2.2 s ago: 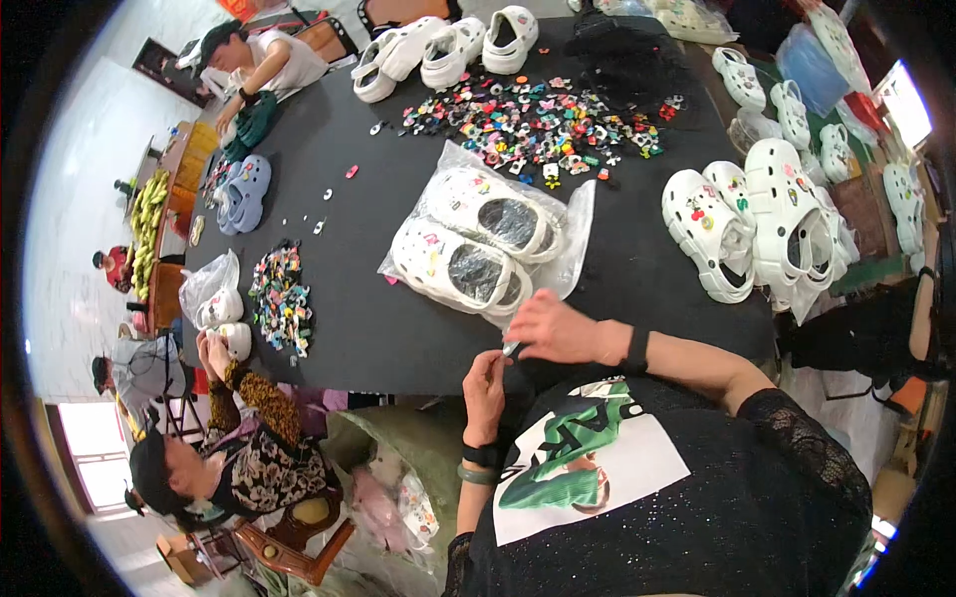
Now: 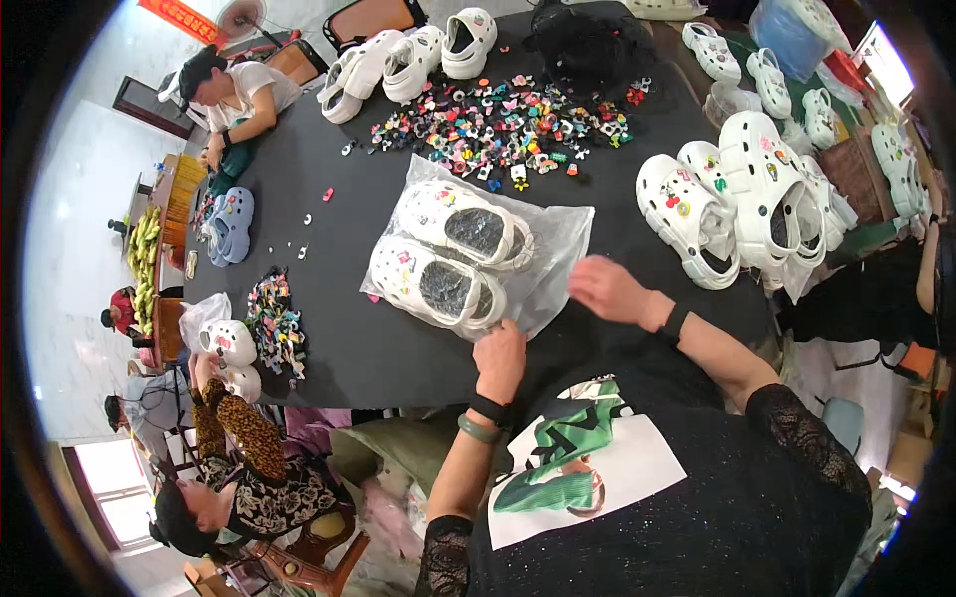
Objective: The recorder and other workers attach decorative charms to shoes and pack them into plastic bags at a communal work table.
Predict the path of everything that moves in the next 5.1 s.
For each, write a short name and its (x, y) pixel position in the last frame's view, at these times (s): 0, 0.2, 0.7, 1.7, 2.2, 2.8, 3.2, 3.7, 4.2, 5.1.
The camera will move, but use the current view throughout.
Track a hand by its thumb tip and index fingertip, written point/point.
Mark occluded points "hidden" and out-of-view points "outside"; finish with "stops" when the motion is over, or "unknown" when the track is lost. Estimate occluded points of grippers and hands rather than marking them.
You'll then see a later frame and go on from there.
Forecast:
white clog with pink, blue and yellow charms: (433, 284) (433, 284) (433, 284) (439, 290) (517, 350) (538, 320) (519, 299) (593, 293) (501, 291) (492, 292)
white clog with red and black charms: (463, 227) (463, 227) (463, 227) (463, 229) (475, 276) (500, 244) (505, 219) (553, 220) (548, 245) (554, 269)
clear plastic bag: (485, 254) (483, 253) (467, 255) (475, 260) (512, 289) (500, 295) (501, 273) (390, 286) (401, 246) (390, 250)
left hand: (532, 335)/(511, 332) (521, 332)/(506, 332) (518, 327)/(515, 330) (421, 347)/(423, 340) (421, 303)/(432, 292) (396, 307)/(409, 313) (451, 336)/(460, 329) (352, 360)/(352, 356) (401, 320)/(419, 321) (490, 342)/(460, 318)
right hand: (577, 296)/(577, 288) (557, 309)/(555, 304) (537, 299)/(534, 292) (478, 269)/(477, 261) (526, 310)/(513, 304) (573, 264)/(566, 257) (570, 260)/(571, 247) (617, 241)/(609, 235) (547, 298)/(557, 292) (597, 302)/(602, 279)

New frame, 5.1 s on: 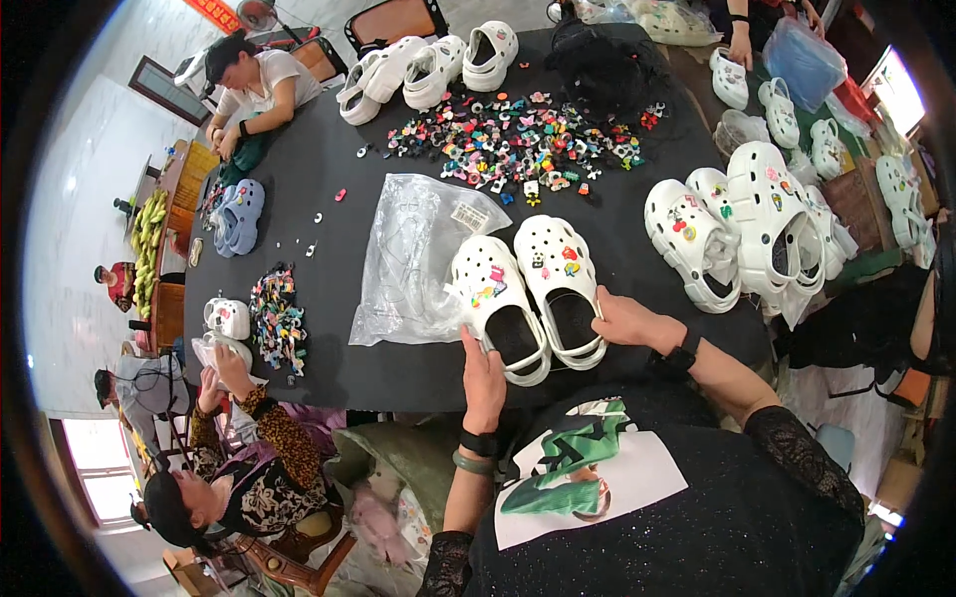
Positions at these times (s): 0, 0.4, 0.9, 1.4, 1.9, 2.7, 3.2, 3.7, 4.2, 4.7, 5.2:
white clog with pink, blue and yellow charms: (497, 303) (494, 306) (460, 306) stops
white clog with red and black charms: (560, 285) (558, 286) (525, 295) (525, 283) (537, 305) stops
small black shoe charm: hidden hidden hidden hidden (575, 264) (536, 267) hidden hidden hidden hidden hidden
left hand: (493, 352)/(465, 326) (473, 361)/(466, 347) (442, 356)/(442, 343) (559, 343)/(544, 327) (548, 364)/(540, 358) (526, 294)/(544, 280) (531, 293)/(548, 279) (536, 296)/(549, 281) (540, 299)/(552, 287) (538, 294)/(552, 283) (541, 296)/(555, 291)
right hand: (599, 319)/(605, 297) (589, 312)/(601, 298) (549, 327)/(569, 317) (593, 208)/(599, 198) (578, 268)/(579, 262) (553, 276)/(549, 269) (547, 276)/(548, 270) (545, 278)/(540, 245) (548, 281)/(539, 245) (546, 283)/(534, 248) (543, 287)/(533, 249)

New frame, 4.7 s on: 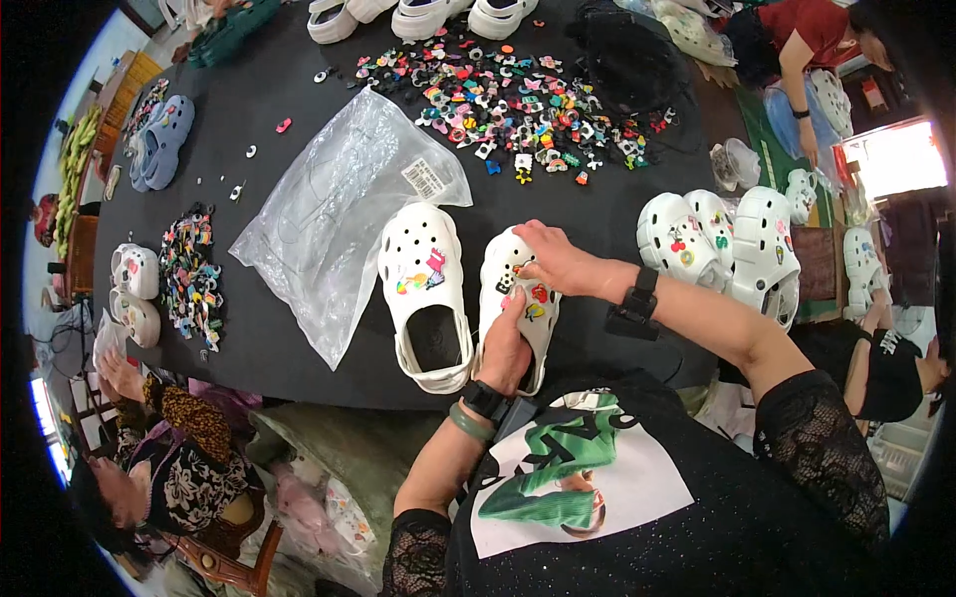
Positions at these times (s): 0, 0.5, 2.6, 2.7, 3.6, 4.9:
white clog with pink, blue and yellow charms: (426, 293) (426, 293) (426, 293) (426, 293) (426, 293) (459, 302)
white clog with red and black charms: (517, 298) (515, 299) (514, 299) (512, 299) (518, 295) (569, 197)
left hand: (520, 290)/(532, 278) (517, 290)/(527, 284) (514, 291)/(527, 282) (513, 291)/(527, 282) (519, 291)/(538, 279) (479, 336)/(431, 291)
right hand: (523, 275)/(515, 232) (516, 278)/(513, 233) (513, 274)/(501, 227) (508, 275)/(499, 228) (556, 264)/(547, 246) (538, 212)/(542, 221)

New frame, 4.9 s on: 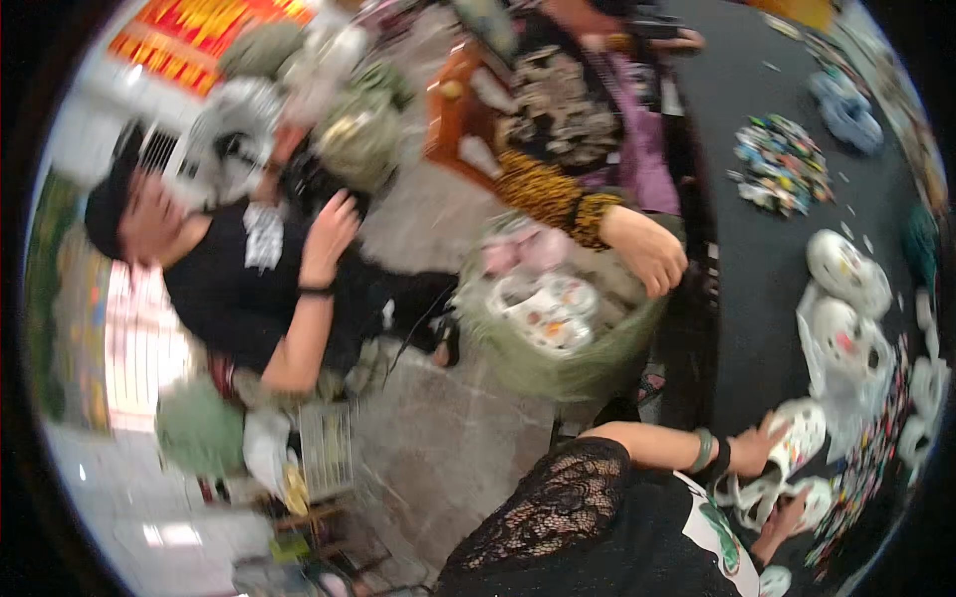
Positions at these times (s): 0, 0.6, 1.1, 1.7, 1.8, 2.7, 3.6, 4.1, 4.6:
white clog with pink, blue and yellow charms: (781, 448) (777, 441) (789, 469) (782, 488) (779, 485) (769, 490) stops
white clog with red and black charms: (802, 506) (792, 479) (800, 505) (788, 518) (787, 519) (782, 523) (776, 535) stops
clear plastic bag: (847, 391) (847, 391) (847, 391) (847, 391) (847, 391) (838, 386) (833, 378) (810, 512) (804, 483)
left hand: (750, 461)/(785, 421) (773, 459)/(781, 412) (768, 483)/(779, 442) (761, 482)/(779, 458) (764, 475)/(776, 458) (810, 400)/(831, 391) (824, 356)/(867, 311) (828, 378)/(862, 341) (809, 407)/(800, 424)
right hand: (801, 486)/(790, 488) (770, 484)/(778, 473) (775, 504)/(786, 501) (769, 515)/(773, 519) (764, 512)/(764, 519) (756, 516)/(765, 519) (834, 449)/(828, 452) outside (755, 575)/(766, 570)

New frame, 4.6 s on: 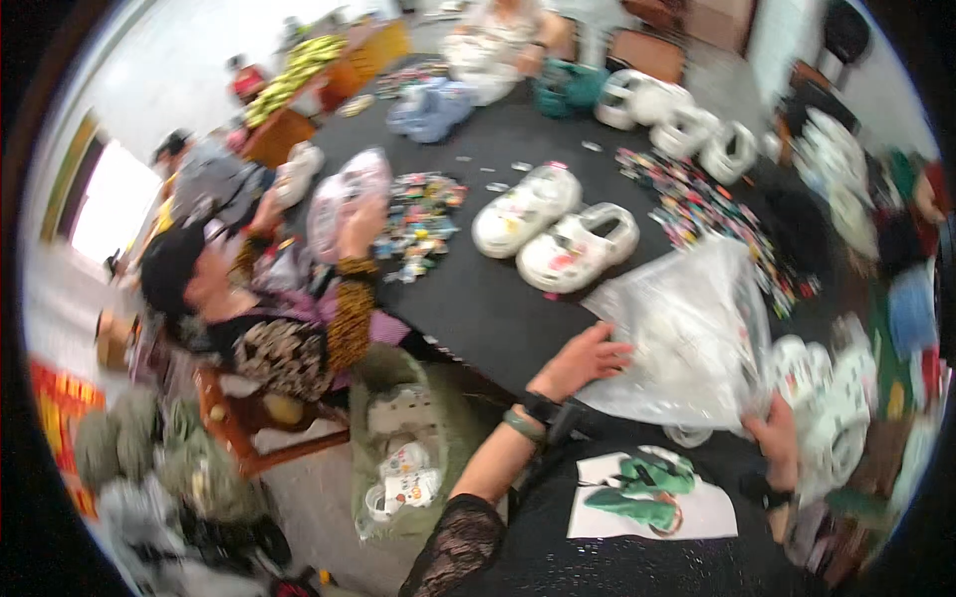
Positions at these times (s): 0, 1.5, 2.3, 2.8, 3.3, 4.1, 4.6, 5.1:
clear plastic bag: (680, 340) (683, 363) (759, 272) (740, 316) (734, 345) (674, 434) (690, 341) (706, 310)
left hand: (593, 324)/(618, 328) (617, 395)/(638, 389) (622, 289)/(621, 279) (653, 302)/(658, 309) (651, 337)/(631, 266) (596, 441)/(616, 432) (679, 415)/(689, 370) (710, 339)/(711, 312)
right hand: (747, 416)/(752, 399) (706, 344)/(717, 300) (810, 300)/(805, 276) (802, 367)/(798, 351) (780, 397)/(802, 359) (730, 455)/(713, 440) (675, 406)/(707, 350) (712, 375)/(739, 311)

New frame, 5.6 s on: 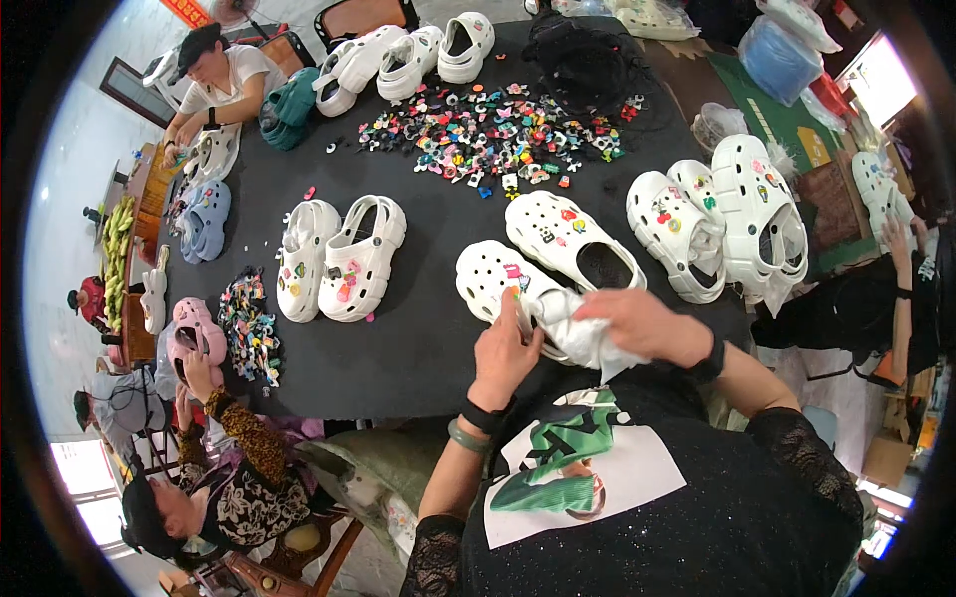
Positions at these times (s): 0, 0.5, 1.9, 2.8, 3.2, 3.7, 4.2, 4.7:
white clog with pink, blue and yellow charms: (511, 294) (509, 288) (510, 292) (512, 288) (525, 297) (521, 297) (529, 319) (734, 249)
white clog with red and black charms: (572, 243) (572, 243) (572, 243) (572, 243) (572, 243) (578, 254) (580, 267) (799, 194)
clear plastic bag: (580, 328) (566, 331) (554, 333) (546, 315) (542, 307) (530, 311) (527, 328) (746, 290)
left hand: (537, 331)/(504, 291) (537, 332)/(509, 287) (536, 332)/(511, 289) (531, 350)/(537, 327) (529, 348)/(538, 333) (523, 351)/(527, 336) (487, 340)/(473, 315) (500, 339)/(482, 316)
right hand: (611, 323)/(586, 315) (571, 325)/(553, 282) (539, 290)/(522, 262) (540, 362)/(545, 337) (576, 318)/(600, 301) (551, 300)/(555, 289) (546, 309)/(548, 303) (755, 270)/(760, 250)

